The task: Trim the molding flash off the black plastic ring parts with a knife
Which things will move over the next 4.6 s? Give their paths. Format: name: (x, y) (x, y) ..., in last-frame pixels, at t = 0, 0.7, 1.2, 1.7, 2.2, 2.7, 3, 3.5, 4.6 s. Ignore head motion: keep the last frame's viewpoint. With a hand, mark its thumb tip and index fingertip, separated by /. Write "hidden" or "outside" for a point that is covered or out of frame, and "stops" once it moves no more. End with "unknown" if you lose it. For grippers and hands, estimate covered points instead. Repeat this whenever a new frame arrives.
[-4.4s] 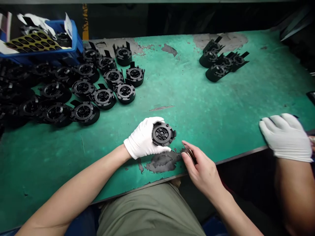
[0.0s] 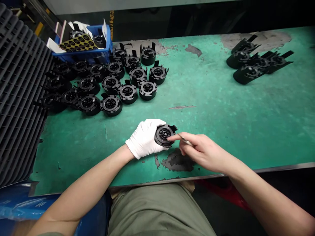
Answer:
black plastic ring part: (164, 135) (167, 140) (167, 141) (156, 135) (158, 135) (164, 133) (165, 134) (161, 132) (163, 140)
white-handled trimming knife: (188, 142) (178, 155) (190, 139) (184, 136) (178, 138) (183, 145) (184, 144) (187, 142) (180, 139)
left hand: (168, 147)/(165, 124) (171, 157)/(170, 128) (169, 146)/(167, 131) (156, 142)/(159, 122) (159, 143)/(156, 123) (148, 127)/(145, 117) (155, 134)/(152, 122) (156, 135)/(157, 123) (164, 145)/(165, 135)
right hand: (183, 145)/(168, 143) (183, 159)/(172, 145) (186, 140)/(183, 133) (180, 141)/(175, 132) (167, 137)/(163, 129) (175, 124)/(171, 136) (175, 123)/(171, 136) (175, 131)/(169, 124) (180, 143)/(176, 138)

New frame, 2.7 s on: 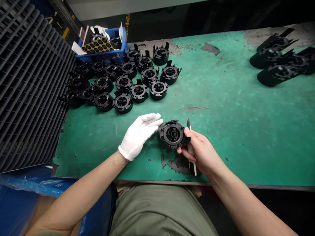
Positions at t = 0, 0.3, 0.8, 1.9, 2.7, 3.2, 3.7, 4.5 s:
black plastic ring part: (172, 134) (173, 135) (169, 133) (170, 141) stops
white-handled trimming knife: (191, 147) (192, 147) (196, 146) (188, 141) stops
left hand: (157, 127)/(154, 116) (163, 134)/(161, 122) (163, 134)/(165, 123) (171, 146)/(173, 136) (172, 147)/(174, 139) (170, 146)/(174, 137) (172, 146)/(175, 138) (170, 147)/(176, 135)
right hand: (184, 126)/(179, 138) (184, 125)/(179, 138) (184, 132)/(178, 125) (188, 146)/(184, 140) (189, 144)/(188, 147) (191, 146)/(190, 149) (192, 148)/(188, 148) (188, 146)/(188, 147)

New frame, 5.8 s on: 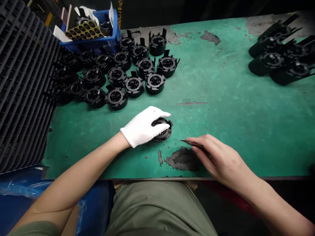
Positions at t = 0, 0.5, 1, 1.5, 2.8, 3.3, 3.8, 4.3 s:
black plastic ring part: (162, 129) (163, 135) stops
white-handled trimming knife: (194, 145) (195, 135) (185, 134) stops
left hand: (169, 128)/(169, 117) (165, 149)/(167, 118) (171, 145)/(168, 120) (172, 144)/(168, 120) (171, 142)/(167, 120) stops
right hand: (196, 149)/(189, 141) (195, 139)/(189, 134) (190, 136)/(181, 132) (189, 132)/(182, 134) (183, 132)/(178, 132) unknown

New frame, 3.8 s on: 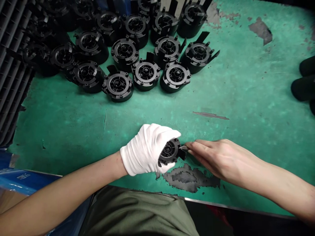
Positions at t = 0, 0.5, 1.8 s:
right hand: (191, 152)/(192, 153) (200, 153)/(189, 152) (191, 150)/(186, 147)

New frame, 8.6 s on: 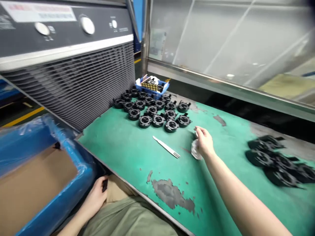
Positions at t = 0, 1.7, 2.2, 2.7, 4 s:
left hand: (113, 185)/(110, 178) (176, 122)/(180, 126) (159, 108)/(161, 115) (167, 114)/(172, 118) (135, 97)/(146, 98)
right hand: (199, 129)/(197, 128) (172, 148)/(171, 151) (165, 130)/(164, 134) (169, 132)/(166, 137) (141, 134)/(134, 126)

